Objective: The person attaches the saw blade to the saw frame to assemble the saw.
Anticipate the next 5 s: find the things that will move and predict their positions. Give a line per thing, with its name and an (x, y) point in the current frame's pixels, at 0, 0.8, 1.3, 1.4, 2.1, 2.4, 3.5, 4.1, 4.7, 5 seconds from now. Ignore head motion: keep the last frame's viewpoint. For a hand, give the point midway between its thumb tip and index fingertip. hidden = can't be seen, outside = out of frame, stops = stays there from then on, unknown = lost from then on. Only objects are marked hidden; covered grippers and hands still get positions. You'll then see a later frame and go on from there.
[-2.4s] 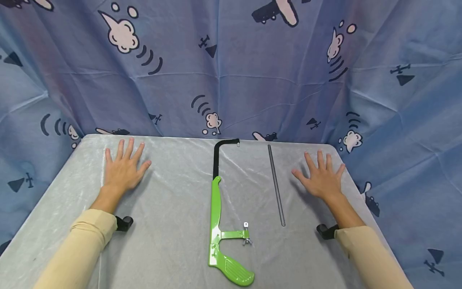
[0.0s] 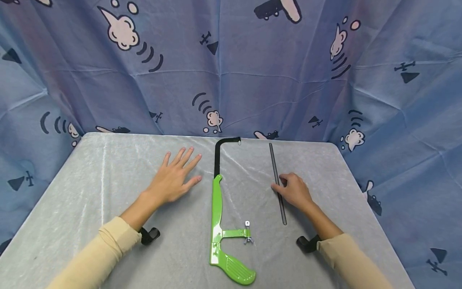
thin metal saw blade: (277, 183) (277, 183) (277, 183) (277, 183) (276, 183) (277, 183) (273, 183) (266, 181) (260, 182) (256, 182)
left hand: (209, 166) (231, 187) (241, 205) (242, 208) (248, 221) (249, 226) (244, 232) stops
right hand: (284, 181) (284, 181) (284, 180) (284, 180) (283, 179) (284, 179) (279, 179) (274, 177) (268, 178) (264, 179)

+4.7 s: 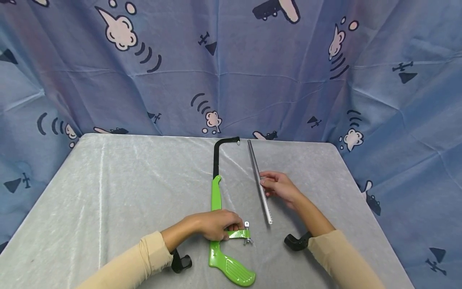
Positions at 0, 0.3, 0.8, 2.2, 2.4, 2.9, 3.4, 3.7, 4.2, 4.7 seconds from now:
thin metal saw blade: (259, 182) (255, 183) (250, 182) (244, 183) stops
right hand: (267, 178) (263, 179) (258, 179) (253, 181) (252, 181) (251, 181) (251, 181) (250, 181) (250, 182) (255, 184)

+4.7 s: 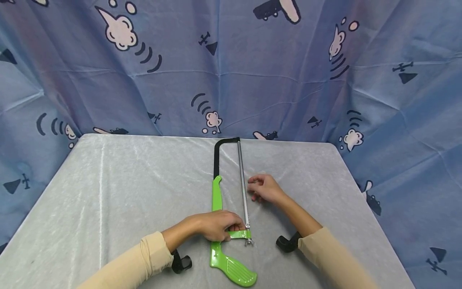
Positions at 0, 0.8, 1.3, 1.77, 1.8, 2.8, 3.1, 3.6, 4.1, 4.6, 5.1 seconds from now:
right hand: (256, 184) (257, 204) (257, 216) (259, 228) (259, 229) (260, 241) (260, 243) (259, 246) stops

